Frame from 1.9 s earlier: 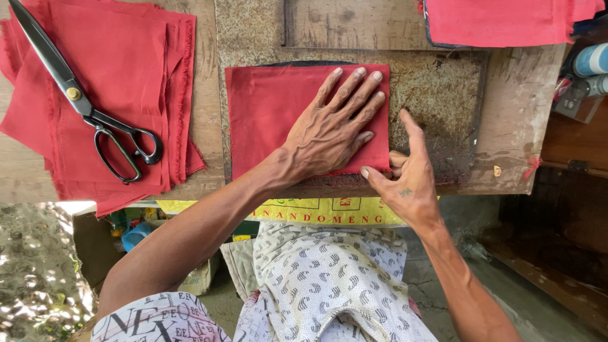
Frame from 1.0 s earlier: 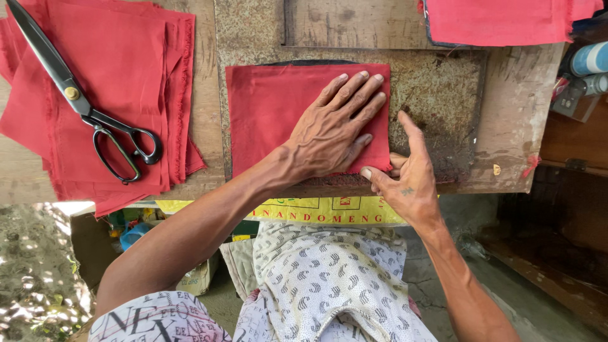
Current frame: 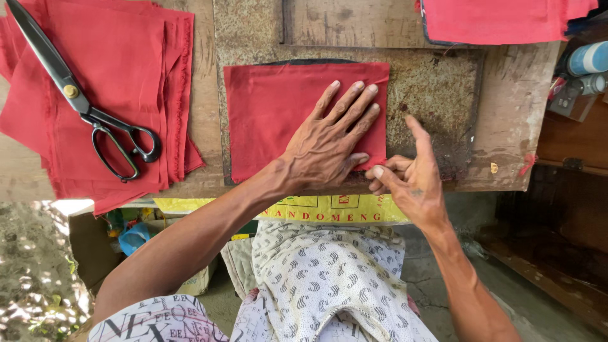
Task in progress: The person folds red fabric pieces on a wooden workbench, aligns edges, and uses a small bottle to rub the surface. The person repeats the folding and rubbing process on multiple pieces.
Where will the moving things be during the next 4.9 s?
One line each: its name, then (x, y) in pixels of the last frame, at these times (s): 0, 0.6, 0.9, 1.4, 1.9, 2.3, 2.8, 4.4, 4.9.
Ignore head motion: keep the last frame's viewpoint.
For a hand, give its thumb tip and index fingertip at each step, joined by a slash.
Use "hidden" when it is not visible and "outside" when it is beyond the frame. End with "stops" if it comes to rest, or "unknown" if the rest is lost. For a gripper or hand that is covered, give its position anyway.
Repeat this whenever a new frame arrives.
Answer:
left hand: (366, 160)/(373, 104) (368, 165)/(375, 105) (373, 176)/(374, 106) (372, 179)/(374, 106) (376, 169)/(380, 94) (371, 171)/(381, 87) (368, 174)/(385, 87) (349, 82)/(336, 5) unknown
right hand: (377, 168)/(410, 119) (378, 168)/(409, 116) (379, 169)/(406, 117) (381, 168)/(408, 117) (379, 169)/(414, 116) (381, 168)/(413, 116) (382, 169)/(414, 114) (374, 163)/(400, 65) (375, 159)/(386, 68)

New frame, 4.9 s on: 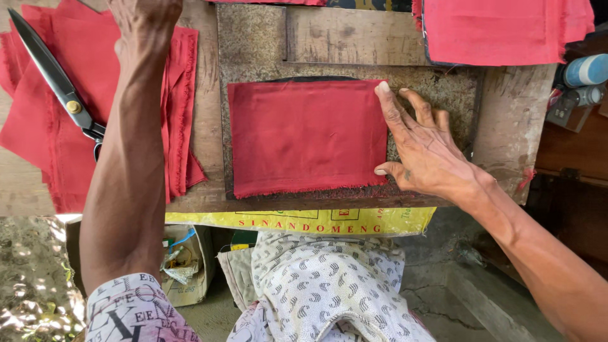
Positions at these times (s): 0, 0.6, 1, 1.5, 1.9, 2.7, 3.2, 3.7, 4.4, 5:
small mottled metallic bottle-shaped tool: hidden hidden (383, 167) (401, 166) (375, 197) (374, 196) (311, 194) (292, 191) (264, 195) (236, 160)
right hand: (377, 175)/(387, 88) (378, 177)/(386, 90) (389, 141)/(385, 86) (408, 132)/(387, 86) (385, 150)/(387, 83) (378, 158)/(382, 80) (374, 163)/(384, 82) (377, 161)/(388, 80) (290, 138)/(282, 101) (275, 143)/(268, 101)

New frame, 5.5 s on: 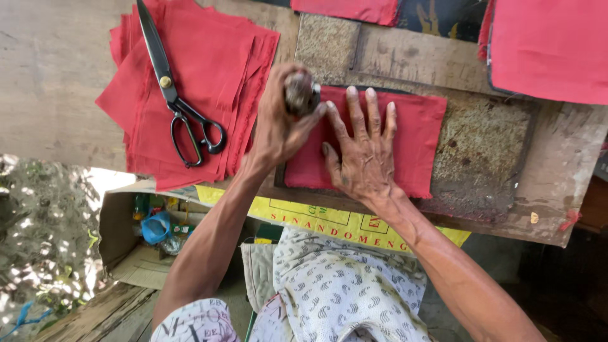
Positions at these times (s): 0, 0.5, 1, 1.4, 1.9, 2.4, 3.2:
small mottled metallic bottle-shaped tool: (300, 93) (361, 66) (341, 72) (371, 62) (406, 35) (407, 74) (373, 63)
left hand: (321, 114)/(303, 80) (362, 94)/(357, 49) (356, 93)/(352, 48) (384, 94)/(387, 48) (412, 79)/(418, 29) (406, 103)/(423, 56) (383, 95)/(395, 46)
right hand: (329, 144)/(334, 100) (354, 147)/(370, 104) (353, 144)/(382, 100) (361, 145)/(392, 103) (371, 156)/(392, 111) (368, 156)/(390, 111) (367, 158)/(387, 112)

